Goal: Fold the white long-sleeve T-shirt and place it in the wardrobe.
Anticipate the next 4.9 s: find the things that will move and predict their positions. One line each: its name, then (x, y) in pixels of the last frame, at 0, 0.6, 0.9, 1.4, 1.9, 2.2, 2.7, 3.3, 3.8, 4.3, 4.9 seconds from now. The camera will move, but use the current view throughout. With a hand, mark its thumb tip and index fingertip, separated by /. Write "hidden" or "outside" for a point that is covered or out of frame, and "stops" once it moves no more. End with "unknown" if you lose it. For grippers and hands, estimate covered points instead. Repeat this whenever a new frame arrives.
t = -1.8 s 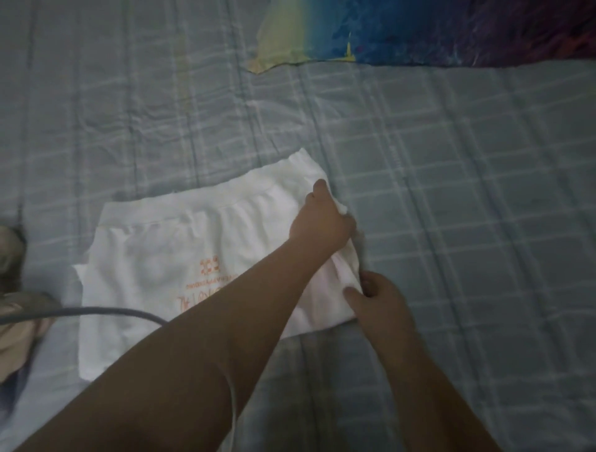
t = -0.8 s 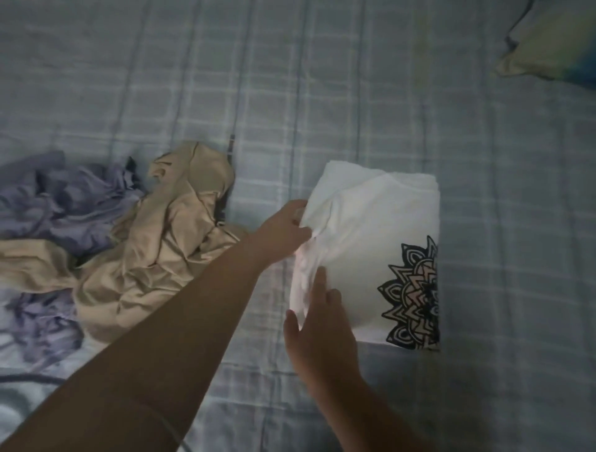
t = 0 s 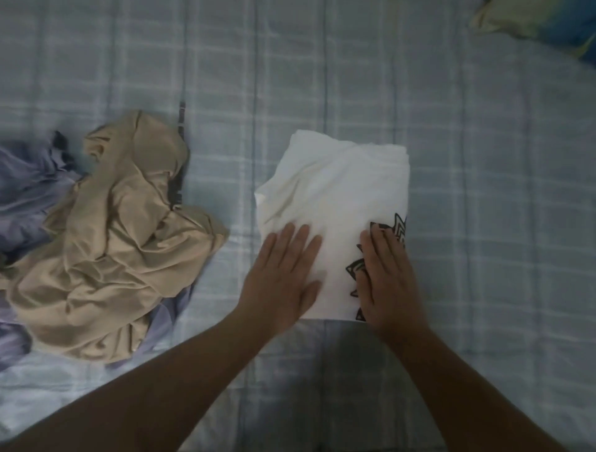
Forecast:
white T-shirt with mandala print: (335, 226) (334, 229) (332, 226) (333, 254) (349, 278) (343, 247) (343, 246) (337, 244) (333, 244) (337, 285) hidden
left hand: (315, 279)/(313, 238) (315, 298)/(316, 250) (294, 318)/(311, 246) (277, 324)/(316, 274) (272, 298)/(310, 286) (274, 195)/(290, 218) (285, 215)/(261, 206) (261, 196)/(261, 222) (286, 239)/(259, 246) (265, 264)/(266, 272) unknown
right hand: (360, 267)/(366, 233) (349, 300)/(361, 248) (361, 319)/(355, 253) (380, 339)/(355, 280) (426, 292)/(379, 281) (417, 194)/(386, 222) (407, 235)/(425, 211) (406, 220)/(403, 226) (399, 230)/(406, 236) (425, 263)/(412, 264) unknown

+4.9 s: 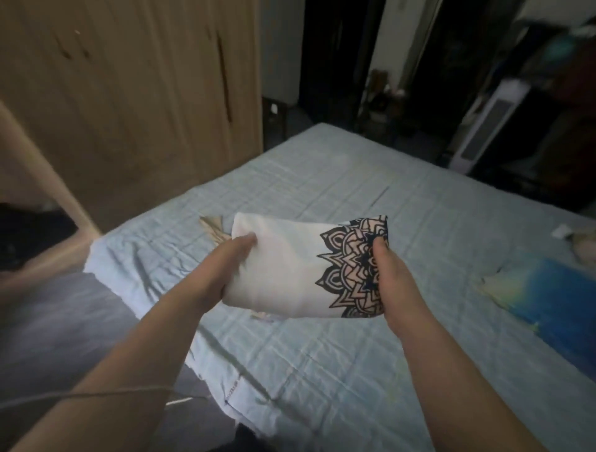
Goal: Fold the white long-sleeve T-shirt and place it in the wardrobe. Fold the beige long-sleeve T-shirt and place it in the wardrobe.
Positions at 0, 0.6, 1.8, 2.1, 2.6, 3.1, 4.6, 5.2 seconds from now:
white T-shirt with mandala print: (307, 267) outside outside outside outside outside outside hidden
left hand: (257, 238)/(263, 249) outside outside outside outside outside outside (71, 178)/(95, 168)
right hand: (375, 237)/(352, 247) (67, 114)/(71, 144) outside outside outside outside outside (74, 192)/(102, 181)

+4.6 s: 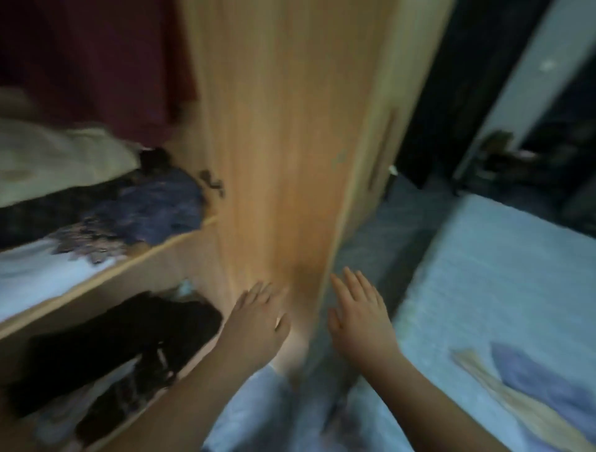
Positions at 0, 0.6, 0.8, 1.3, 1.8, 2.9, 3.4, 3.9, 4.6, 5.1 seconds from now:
beige long-sleeve T-shirt: (526, 405) (526, 405) (526, 405) (526, 405) outside outside (580, 446) outside outside outside
left hand: (289, 312)/(287, 283) (585, 443)/(572, 402) outside outside outside outside outside outside outside outside
right hand: (332, 313)/(332, 277) outside outside outside outside outside outside outside outside outside

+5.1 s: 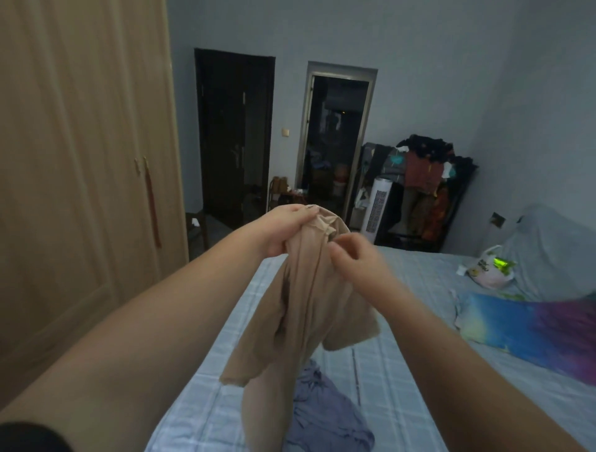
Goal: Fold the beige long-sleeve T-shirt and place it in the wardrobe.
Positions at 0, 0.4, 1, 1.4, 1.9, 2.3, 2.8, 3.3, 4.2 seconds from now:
beige long-sleeve T-shirt: (298, 303) (294, 321) (319, 336) (329, 362) (406, 343) (496, 345) (508, 366) (481, 398) outside
left hand: (318, 211)/(323, 219) (307, 243)/(304, 234) (313, 292)/(312, 279) (348, 273)/(345, 276) (412, 255)/(406, 251) (431, 261)/(427, 262) (437, 265)/(436, 260) (413, 302)/(409, 303) (482, 282)/(480, 289)
right hand: (326, 246)/(330, 241) (339, 243)/(332, 249) (354, 249)/(338, 246) (386, 290)/(398, 294) (440, 353)/(433, 346) (537, 294)/(531, 284) (540, 300)/(540, 308) (505, 310)/(513, 327) outside

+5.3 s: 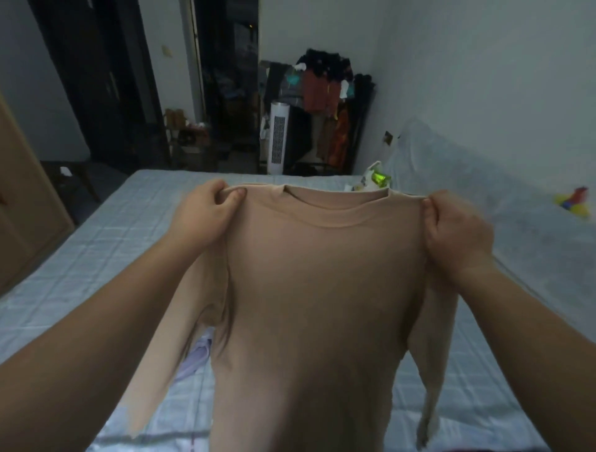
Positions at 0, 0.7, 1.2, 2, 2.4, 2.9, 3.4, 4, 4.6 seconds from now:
beige long-sleeve T-shirt: (315, 317) (315, 313) (306, 318) (308, 326) (308, 326) (308, 326) (308, 326) (307, 315) (279, 304)
left hand: (240, 188)/(228, 204) (274, 248)/(266, 255) (271, 267)/(263, 269) (290, 275)/(285, 266) (296, 292)/(291, 282) (293, 365)/(290, 349) (290, 367)/(286, 351) (203, 371)/(194, 360) (183, 327)/(179, 330)
right hand: (429, 201)/(435, 212) (346, 245)/(350, 250) (328, 263)/(332, 266) (307, 274)/(309, 265) (315, 293)/(315, 282) (340, 357)/(339, 342) (341, 361)/(341, 346) (249, 348)/(245, 334) (203, 328)/(204, 315)

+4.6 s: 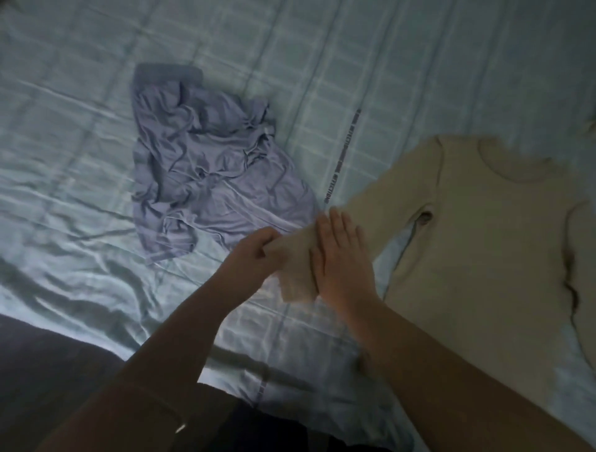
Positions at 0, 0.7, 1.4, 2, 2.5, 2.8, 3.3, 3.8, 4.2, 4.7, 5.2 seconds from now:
beige long-sleeve T-shirt: (480, 270) (451, 219) (472, 225) (509, 270) (509, 258) (507, 256) (515, 267) (558, 301) outside outside outside
left hand: (288, 252)/(280, 256) (217, 146)/(221, 150) (267, 144)/(274, 146) (482, 206)/(501, 206) (554, 233)/(555, 222) (548, 238)/(549, 225) (582, 267)/(592, 249) outside outside outside outside
right hand: (318, 246)/(324, 215) (257, 171)/(274, 143) (306, 173)/(306, 158) (506, 207)/(497, 207) outside/(591, 234) outside/(590, 245) outside outside outside outside outside

